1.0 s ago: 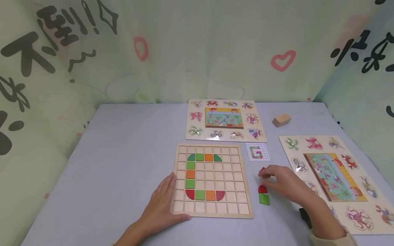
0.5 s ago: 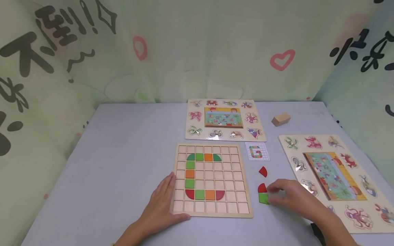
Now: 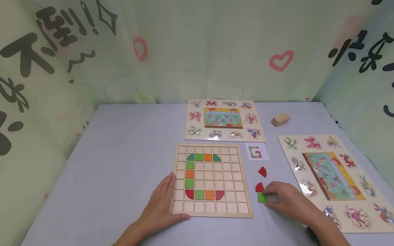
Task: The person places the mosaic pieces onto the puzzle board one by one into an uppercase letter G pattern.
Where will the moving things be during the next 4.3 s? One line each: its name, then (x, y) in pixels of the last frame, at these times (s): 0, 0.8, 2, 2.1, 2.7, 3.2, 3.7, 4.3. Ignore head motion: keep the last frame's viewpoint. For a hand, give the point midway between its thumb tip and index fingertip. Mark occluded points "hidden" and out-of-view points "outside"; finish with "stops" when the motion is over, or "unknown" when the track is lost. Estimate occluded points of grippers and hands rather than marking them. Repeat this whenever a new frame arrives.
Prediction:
green square mosaic tile: (262, 197) (229, 189) (219, 184) stops
red quarter-circle mosaic tile: (262, 172) (262, 172) (262, 172) (262, 172) (263, 171) (262, 170) (263, 170) (241, 169)
right hand: (266, 200) (235, 189) (227, 182) (233, 180) (265, 174) (265, 172) (264, 172) (243, 170)

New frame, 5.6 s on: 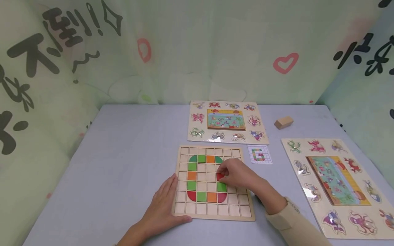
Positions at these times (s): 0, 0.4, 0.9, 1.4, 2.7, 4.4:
red quarter-circle mosaic tile: (262, 191) (262, 191) (262, 191) (262, 189) (250, 179) hidden
right hand: (223, 177) (222, 176) (243, 174) (261, 184) (252, 181) unknown

